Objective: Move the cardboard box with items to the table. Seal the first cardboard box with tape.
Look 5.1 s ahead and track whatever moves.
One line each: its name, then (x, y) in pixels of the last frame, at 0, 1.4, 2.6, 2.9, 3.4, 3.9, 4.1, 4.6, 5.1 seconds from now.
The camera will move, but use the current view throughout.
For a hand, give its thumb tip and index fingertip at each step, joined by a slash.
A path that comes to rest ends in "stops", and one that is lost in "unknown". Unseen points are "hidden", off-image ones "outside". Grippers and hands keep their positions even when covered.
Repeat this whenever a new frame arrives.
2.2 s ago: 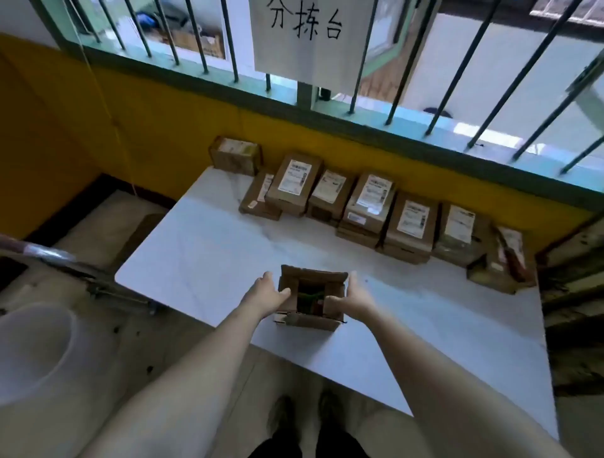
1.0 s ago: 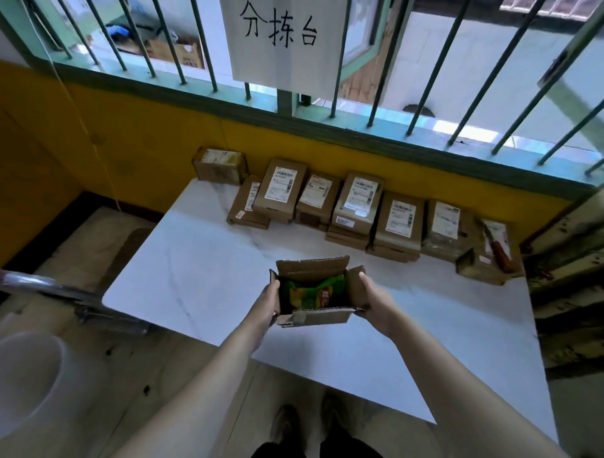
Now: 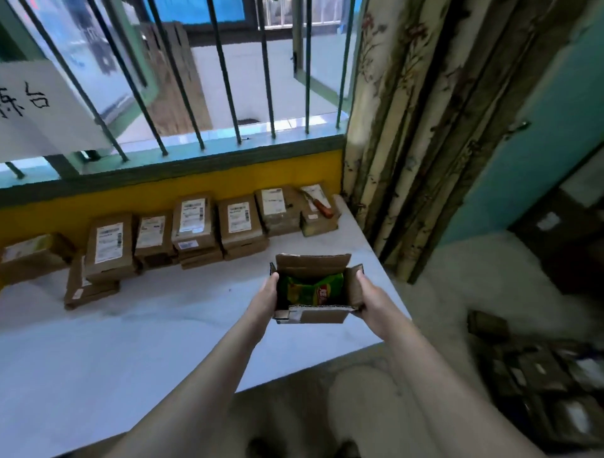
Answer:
small cardboard box with green snack bag: (314, 291) outside outside outside outside outside outside outside outside
left hand: (275, 272)/(287, 282) outside outside outside outside outside outside outside outside
right hand: (356, 270)/(344, 280) outside unknown

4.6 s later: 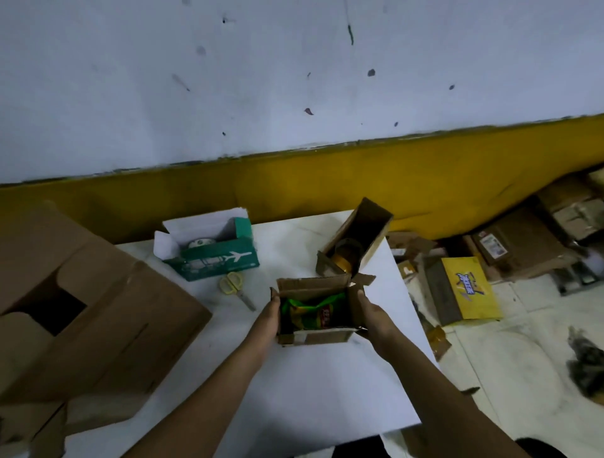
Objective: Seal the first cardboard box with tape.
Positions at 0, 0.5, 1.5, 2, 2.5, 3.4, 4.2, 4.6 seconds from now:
small cardboard box with green snack bag: (316, 313) (368, 333) (344, 316) (344, 343) (351, 415) (341, 372) (342, 348) (342, 348)
left hand: (278, 293)/(290, 300) (331, 325)/(334, 329) (299, 319)/(320, 319) (292, 338)/(304, 324) (305, 413)/(299, 390) (321, 387)/(323, 379) outside outside
right hand: (359, 288)/(352, 298) (412, 312)/(402, 321) (381, 309)/(369, 303) (387, 328)/(370, 330) (414, 401)/(413, 376) (343, 382)/(333, 379) outside outside

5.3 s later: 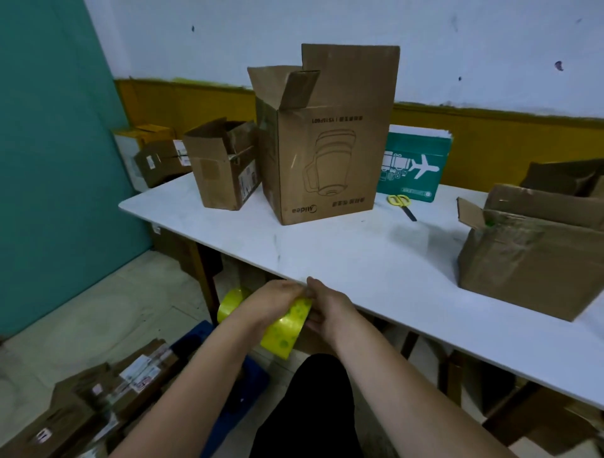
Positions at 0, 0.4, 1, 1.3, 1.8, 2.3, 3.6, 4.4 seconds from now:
yellow-green tape roll: (286, 328) (285, 323) (484, 315) (528, 288) (508, 276) (504, 276) (497, 277) (492, 287)
left hand: (311, 290)/(318, 296) (310, 280)/(314, 286) (476, 270)/(474, 264) (510, 221)/(514, 199) (515, 219)/(523, 218) (506, 203)/(519, 218) (496, 215)/(499, 200) (523, 248)/(532, 280)
right hand: (305, 281)/(302, 290) (318, 266)/(312, 263) (518, 230)/(518, 209) (558, 227)/(551, 219) (540, 194)/(538, 184) (534, 187)/(533, 183) (504, 217)/(500, 218) (493, 217)/(493, 232)

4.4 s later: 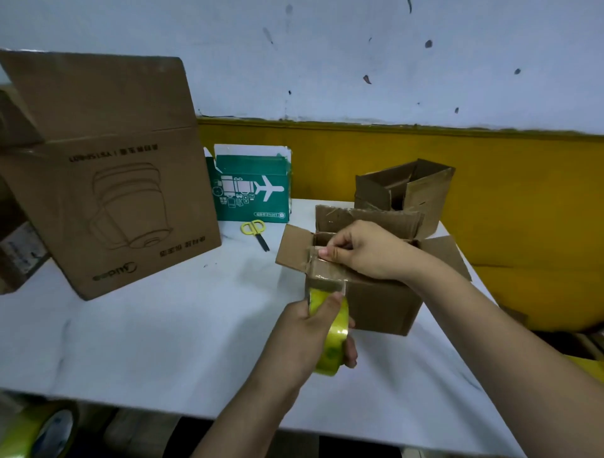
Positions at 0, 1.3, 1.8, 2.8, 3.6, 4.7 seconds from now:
small cardboard box with green snack bag: (368, 279) (349, 265) (322, 267) (333, 261) (323, 268) (323, 268)
yellow-green tape roll: (328, 330) (382, 287) stops
yellow-handled scissors: (256, 233) (256, 233) (256, 233) (256, 233) (252, 232) (451, 250)
left hand: (338, 289)/(353, 323) (252, 255)/(272, 265) (257, 236)/(268, 239) (325, 241)/(309, 229) (216, 258)/(227, 251) (440, 235)/(447, 230)
right hand: (315, 250)/(322, 263) (333, 256)/(334, 259) (366, 234)/(350, 250) (357, 208)/(365, 190) (267, 245)/(265, 240) (466, 257)/(456, 270)

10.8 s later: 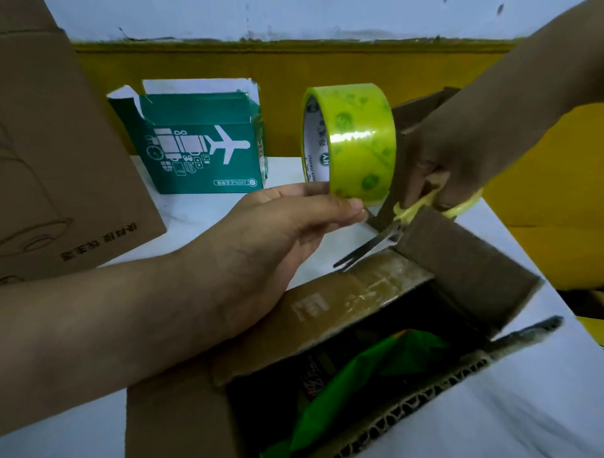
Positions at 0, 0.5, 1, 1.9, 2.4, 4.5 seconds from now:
small cardboard box with green snack bag: (349, 378) (349, 378) (349, 378) (290, 420) (300, 442) (300, 442)
yellow-green tape roll: hidden hidden hidden (371, 100) (389, 152) (407, 198)

